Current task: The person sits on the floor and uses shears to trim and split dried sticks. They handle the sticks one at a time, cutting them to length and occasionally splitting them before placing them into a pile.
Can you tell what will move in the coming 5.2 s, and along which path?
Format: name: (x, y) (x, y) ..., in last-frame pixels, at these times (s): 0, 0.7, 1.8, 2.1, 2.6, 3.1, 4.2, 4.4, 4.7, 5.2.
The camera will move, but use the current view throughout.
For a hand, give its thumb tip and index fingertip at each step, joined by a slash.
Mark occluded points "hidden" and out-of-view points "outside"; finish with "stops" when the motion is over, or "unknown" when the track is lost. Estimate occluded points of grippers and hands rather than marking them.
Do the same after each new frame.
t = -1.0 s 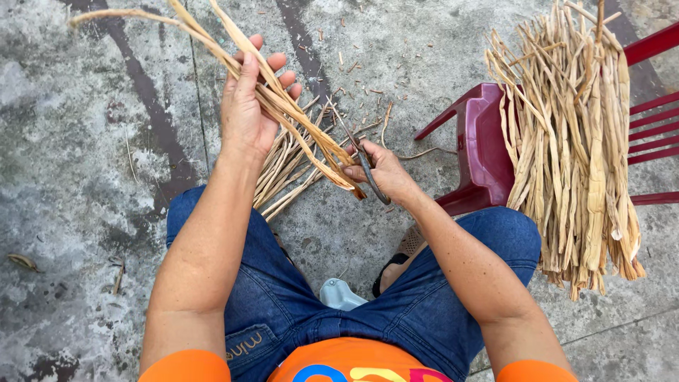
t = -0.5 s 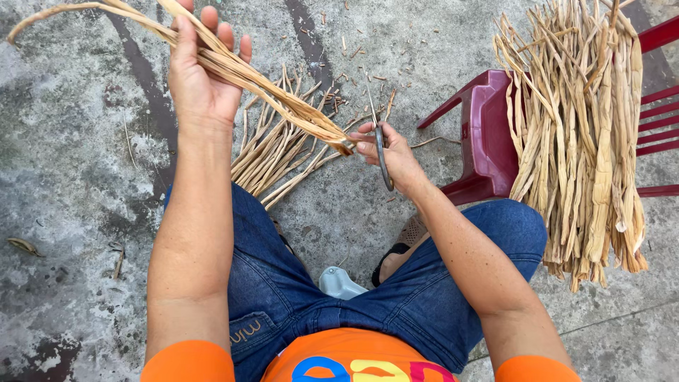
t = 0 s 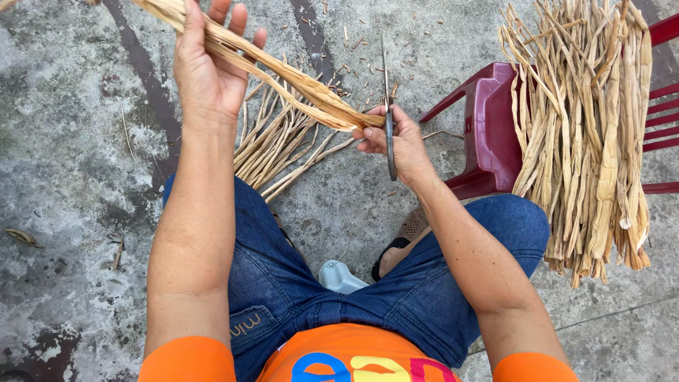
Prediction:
metal shears: (388, 115) (410, 107) (354, 163) (346, 196) (425, 107) (439, 104) (393, 132) (392, 135) (394, 131) (397, 132)
small bunch of dried sticks: (239, 51) (269, 60) (259, 77) (241, 94) (284, 87) (303, 113) (300, 106) (302, 107) (302, 108) (305, 119)
left hand: (185, 8)/outside (214, 15)/outside (221, 12)/(225, 1) (195, 5)/outside (304, 73)/(313, 75) (329, 112)/(336, 115) (326, 98)/(326, 69) (330, 101)/(330, 68) (330, 103)/(332, 68) (343, 120)/(351, 86)
right hand: (367, 128)/(369, 113) (384, 117)/(388, 110) (342, 176)/(345, 170) (349, 211)/(351, 196) (394, 135)/(407, 106) (420, 110)/(416, 113) (373, 152)/(378, 145) (373, 154)/(376, 147) (376, 151)/(379, 145) (375, 144)/(383, 145)

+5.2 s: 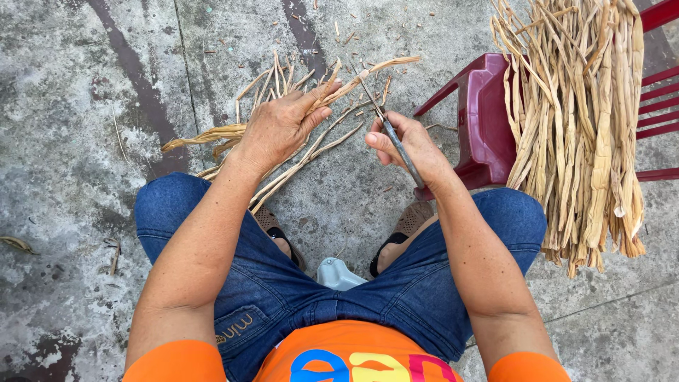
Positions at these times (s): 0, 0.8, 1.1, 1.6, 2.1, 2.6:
metal shears: (386, 125) (360, 130) (379, 119) (338, 166) (656, 104) (594, 117)
small bunch of dried sticks: (292, 115) (283, 124) (292, 114) (280, 104) (613, 165) (604, 106)
left hand: (330, 114)/(338, 79) (338, 117)/(335, 94) (331, 102)/(327, 100) (219, 32)/(252, 40) (227, 34)/(245, 12) (280, 73)/(281, 68)
right hand: (364, 137)/(373, 139) (343, 160)/(370, 143) (354, 140)/(367, 129) (317, 173)/(319, 151) (617, 88)/(620, 86) (571, 132)/(608, 118)

